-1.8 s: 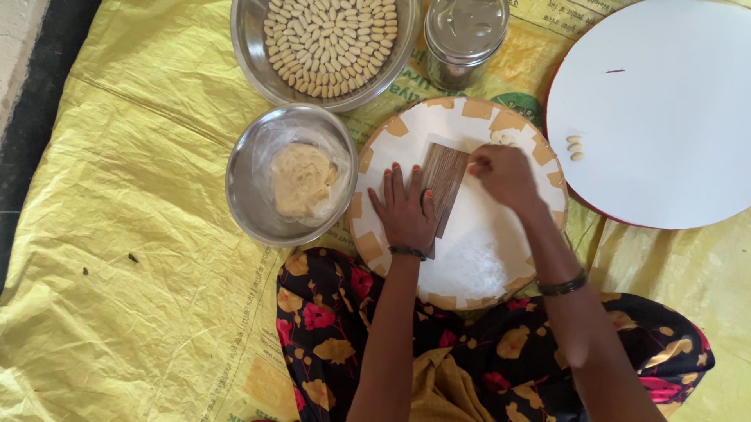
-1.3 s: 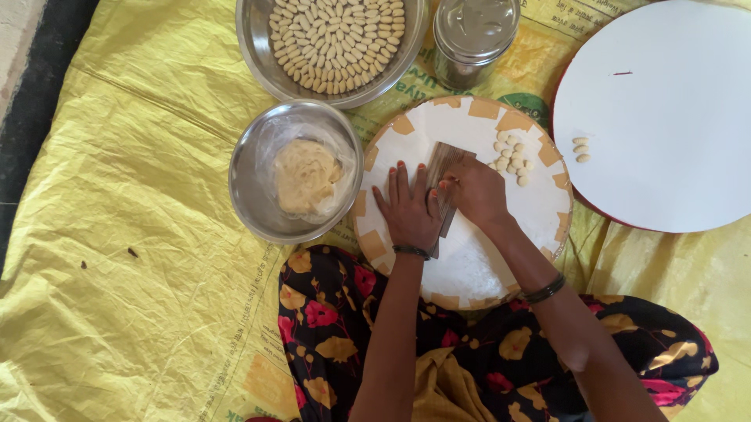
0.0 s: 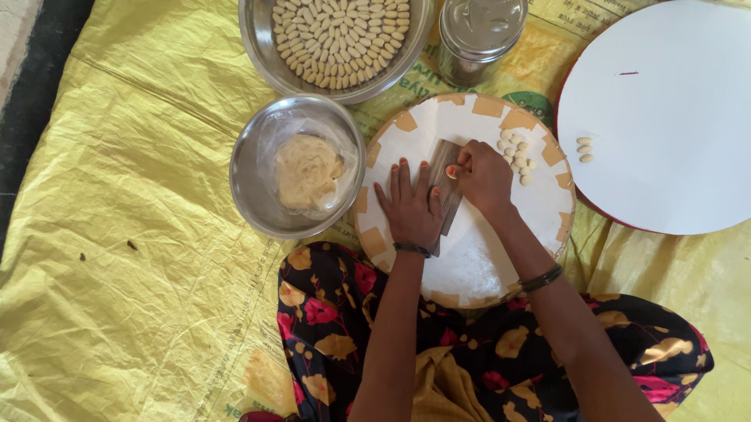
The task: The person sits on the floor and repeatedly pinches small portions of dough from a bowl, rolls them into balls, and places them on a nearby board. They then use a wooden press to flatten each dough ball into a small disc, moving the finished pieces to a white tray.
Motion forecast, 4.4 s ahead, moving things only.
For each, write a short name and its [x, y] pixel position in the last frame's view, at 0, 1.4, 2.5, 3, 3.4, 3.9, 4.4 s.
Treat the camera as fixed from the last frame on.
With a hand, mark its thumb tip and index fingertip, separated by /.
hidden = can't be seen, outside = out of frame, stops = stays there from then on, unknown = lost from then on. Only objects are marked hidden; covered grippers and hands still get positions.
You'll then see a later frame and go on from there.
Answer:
small pale dough piece: [451, 173] [461, 158] hidden [585, 127] [582, 128] stops
right hand: [448, 170]/[463, 165] [458, 150]/[468, 148] [528, 125]/[528, 117] [588, 129]/[583, 118] [540, 131]/[537, 126] [515, 144]/[518, 136] [448, 168]/[450, 169]

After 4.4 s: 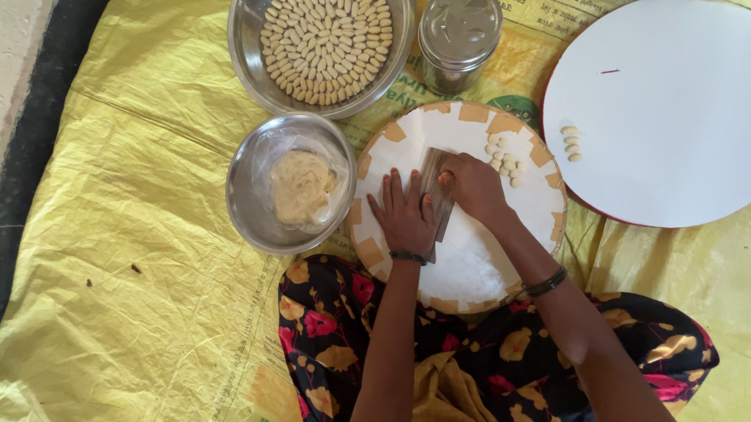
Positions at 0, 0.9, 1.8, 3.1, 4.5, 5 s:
small pale dough piece: hidden hidden [445, 177] [452, 163] [571, 121] [562, 128]
right hand: [442, 177]/[445, 177] [436, 180]/[452, 174] [441, 171]/[459, 169] [458, 155]/[460, 153] [585, 128]/[571, 114] [501, 139]/[501, 140]

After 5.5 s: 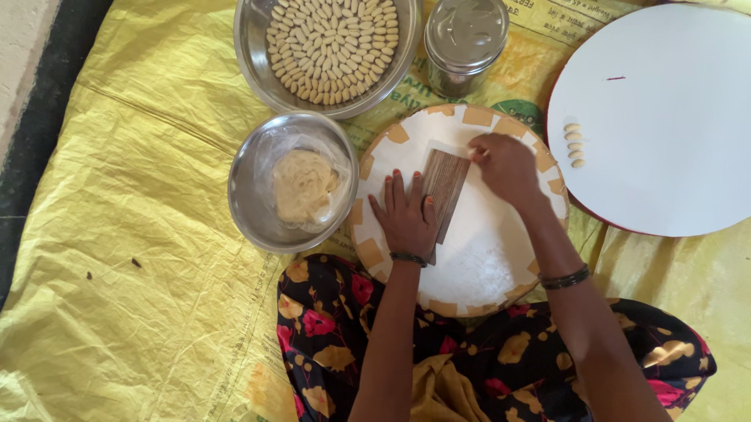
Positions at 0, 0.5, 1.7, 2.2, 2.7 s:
small pale dough piece: [473, 152] hidden [442, 184] [446, 181] [449, 177]
right hand: [475, 155]/[476, 151] [438, 188]/[441, 187] [440, 183]/[456, 177] [442, 180]/[462, 176] [446, 174]/[466, 170]

